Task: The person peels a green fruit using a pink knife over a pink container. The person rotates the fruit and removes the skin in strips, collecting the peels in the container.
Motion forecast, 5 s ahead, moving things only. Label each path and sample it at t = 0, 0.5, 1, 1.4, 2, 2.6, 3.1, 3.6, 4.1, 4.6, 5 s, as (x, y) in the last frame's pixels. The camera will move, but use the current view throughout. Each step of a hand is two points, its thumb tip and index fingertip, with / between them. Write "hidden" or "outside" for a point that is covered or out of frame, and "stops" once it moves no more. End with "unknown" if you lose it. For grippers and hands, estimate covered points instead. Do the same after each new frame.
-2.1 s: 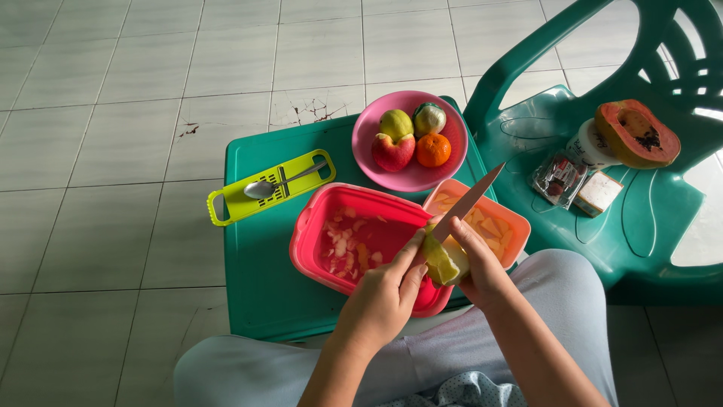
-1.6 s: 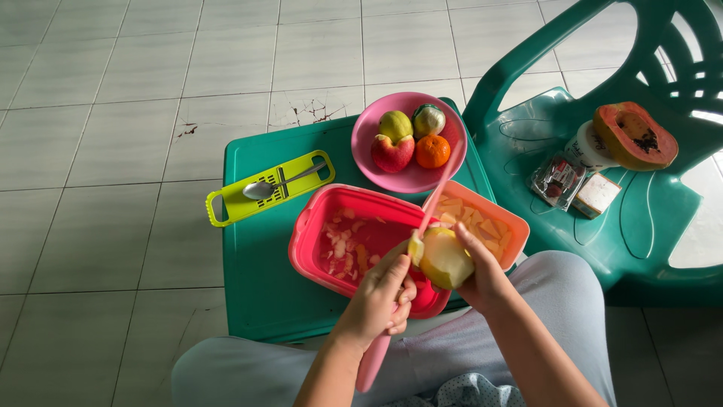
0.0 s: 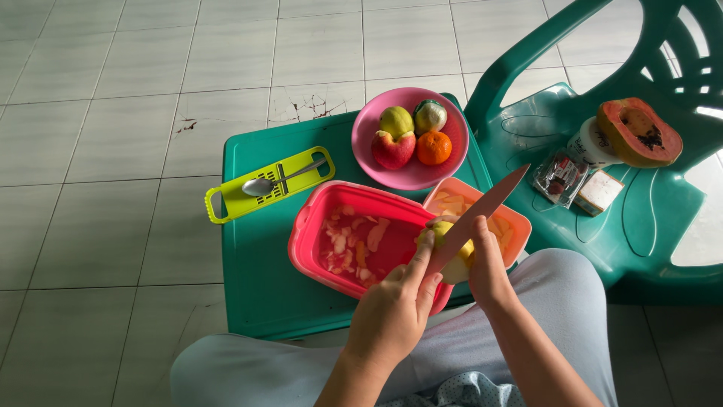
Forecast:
pink knife: (433, 263) (430, 261) (427, 262) (430, 259) (399, 253) (401, 257) (437, 289) (437, 280) (434, 273) (433, 267) (434, 267)
partly peeled green fruit: (447, 251) (448, 252) (449, 255) (451, 258) (456, 249) (458, 260) (450, 266) (451, 264) stops
left hand: (439, 277)/(425, 230) (434, 276)/(430, 236) (430, 275)/(424, 233) (427, 277)/(429, 242) (387, 259)/(407, 237) (397, 264)/(393, 235) (445, 303)/(419, 235) (448, 292)/(423, 239) (443, 282)/(423, 238) (439, 276)/(428, 236) (438, 279)/(414, 237)
right hand: (485, 218)/(440, 220) (475, 221)/(438, 227) (466, 226)/(441, 236) (462, 230)/(438, 235) (477, 220)/(447, 221) (474, 218)/(443, 230) (450, 223)/(431, 241) (454, 225)/(436, 238) (463, 231)/(439, 236) (467, 238)/(448, 231) (467, 240)/(449, 230)

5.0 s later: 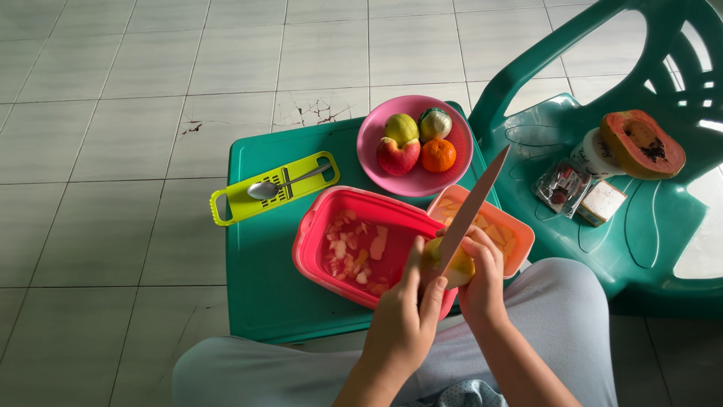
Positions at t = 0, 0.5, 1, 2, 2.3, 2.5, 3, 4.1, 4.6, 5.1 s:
pink knife: (436, 269) (437, 267) (406, 260) (454, 281) (454, 279) (453, 278) (446, 278) (436, 275) (421, 265) (396, 268)
partly peeled green fruit: (450, 262) (457, 262) (466, 252) (462, 250) (463, 250) (463, 249) (465, 253) (459, 264) (450, 264) (449, 265)
left hand: (440, 280)/(416, 239) (441, 276)/(429, 239) (399, 258)/(417, 251) (467, 293)/(432, 242) (462, 291)/(434, 242) (461, 288)/(437, 241) (453, 293)/(437, 239) (439, 291)/(435, 241) (421, 273)/(434, 240) (381, 264)/(409, 274)
right hand: (470, 243)/(451, 232) (476, 244)/(462, 236) (495, 230)/(470, 220) (496, 231)/(469, 228) (497, 231)/(470, 229) (494, 230)/(470, 227) (487, 225)/(458, 227) (460, 225)/(435, 239) (456, 227)/(434, 239) (454, 227)/(427, 244)

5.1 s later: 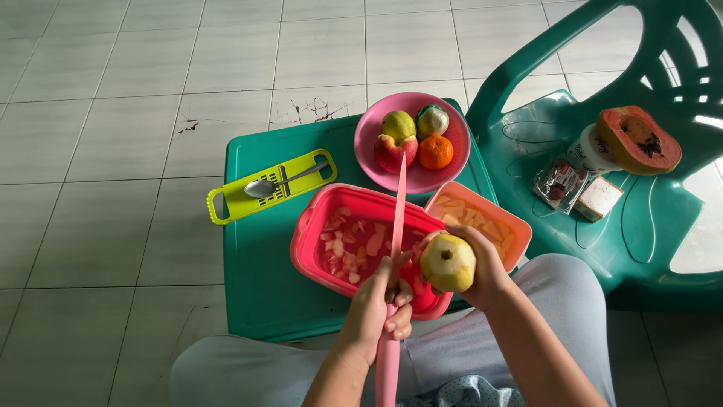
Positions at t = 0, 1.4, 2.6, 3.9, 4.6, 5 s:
pink knife: (395, 266) (369, 336) (358, 326) (308, 310) (362, 322) (368, 327)
partly peeled green fruit: (448, 262) (467, 235) (469, 233) (445, 238) (459, 229) (458, 229)
left hand: (381, 262)/(409, 271) (370, 358)/(364, 289) (368, 335)/(347, 262) (332, 320)/(312, 243) (358, 334)/(354, 317) (368, 334)/(357, 316)
right hand: (454, 224)/(427, 241) (484, 201)/(458, 208) (487, 201)/(465, 207) (448, 209)/(431, 215) (490, 216)/(468, 202) (479, 208)/(473, 206)

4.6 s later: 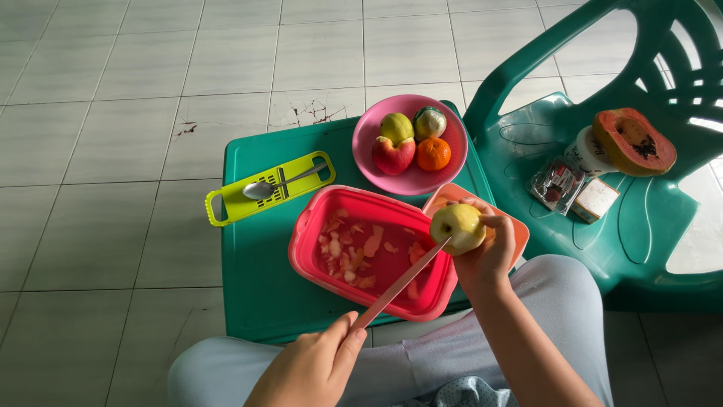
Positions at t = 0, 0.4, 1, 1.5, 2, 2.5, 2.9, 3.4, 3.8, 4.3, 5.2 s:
pink knife: (361, 322) (368, 327) (381, 319) (350, 322) (354, 308) (374, 326) (380, 330) (388, 328) (371, 322) (385, 324) (389, 321)
partly peeled green fruit: (458, 228) (457, 229) (456, 227) (445, 232) (473, 216) (444, 227) (455, 223) (455, 222) (448, 222) (444, 227) (447, 230)
left hand: (358, 334)/(354, 317) (367, 334)/(356, 316) (377, 328)/(376, 318) (349, 325)/(340, 333) (339, 316)/(354, 301) (369, 340)/(371, 324) (375, 341)/(377, 335) (380, 338)/(382, 331) (368, 334)/(359, 317) (378, 331)/(385, 326) (373, 335)/(406, 344)
right hand: (488, 216)/(466, 202) (478, 208)/(471, 206) (478, 206)/(472, 203) (430, 226)/(433, 215) (505, 197)/(456, 193) (476, 211)/(448, 203) (477, 207)/(458, 203) (472, 211)/(469, 200) (448, 216)/(457, 199) (459, 212)/(453, 203) (465, 212)/(457, 207)

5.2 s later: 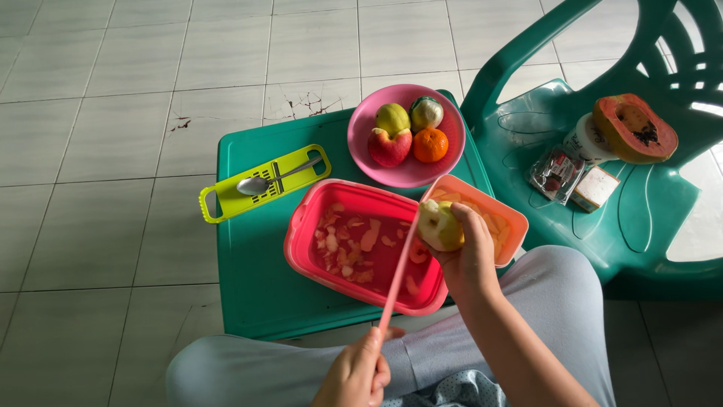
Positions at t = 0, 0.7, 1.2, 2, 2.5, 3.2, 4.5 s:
pink knife: (385, 319) (375, 297) (407, 284) (431, 256) (431, 256) (435, 252) (436, 244)
partly peeled green fruit: (443, 226) (437, 238) (439, 232) (431, 236) (438, 242) (445, 246) (450, 233)
left hand: (369, 333)/(403, 342) (368, 307)/(377, 306) (416, 287)/(391, 244) (441, 272)/(419, 222) (434, 268)/(423, 218) (438, 270)/(434, 227) (437, 264)/(434, 218)
right hand: (461, 208)/(453, 202) (455, 214)/(436, 215) (466, 211)/(428, 213) (462, 215)/(430, 220) (471, 218)/(438, 220) (475, 223)/(442, 224) (497, 215)/(445, 207)

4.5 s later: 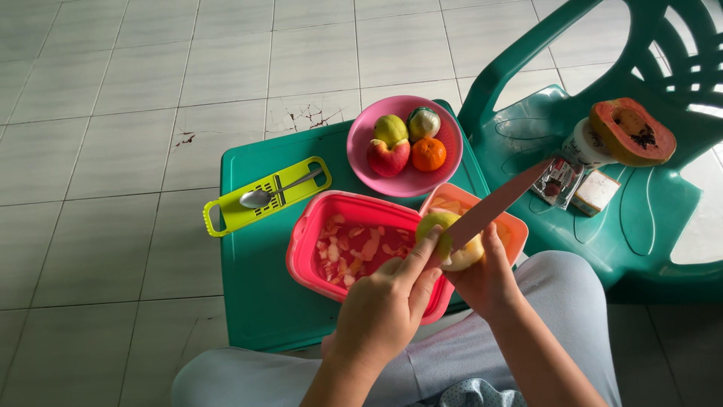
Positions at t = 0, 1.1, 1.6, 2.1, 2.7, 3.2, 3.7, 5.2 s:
pink knife: (435, 252) (444, 259) (447, 259) (443, 255) (434, 257) (429, 259) (425, 255) (403, 257)
partly peeled green fruit: (450, 240) (456, 247) (458, 250) (461, 250) (457, 249) (456, 250) (457, 252) (444, 260)
left hand: (436, 272)/(432, 227) (443, 279)/(420, 228) (448, 283)/(433, 236) (442, 277)/(436, 227) (437, 270)/(433, 231) (428, 273)/(425, 235) (426, 271)/(427, 228) (394, 256)/(415, 253)
right hand: (495, 221)/(443, 214) (485, 229)/(447, 214) (489, 227)/(449, 217) (486, 226)/(449, 217) (474, 223)/(442, 219) (467, 225)/(437, 224) (466, 221)/(434, 222) (456, 230)/(426, 231)

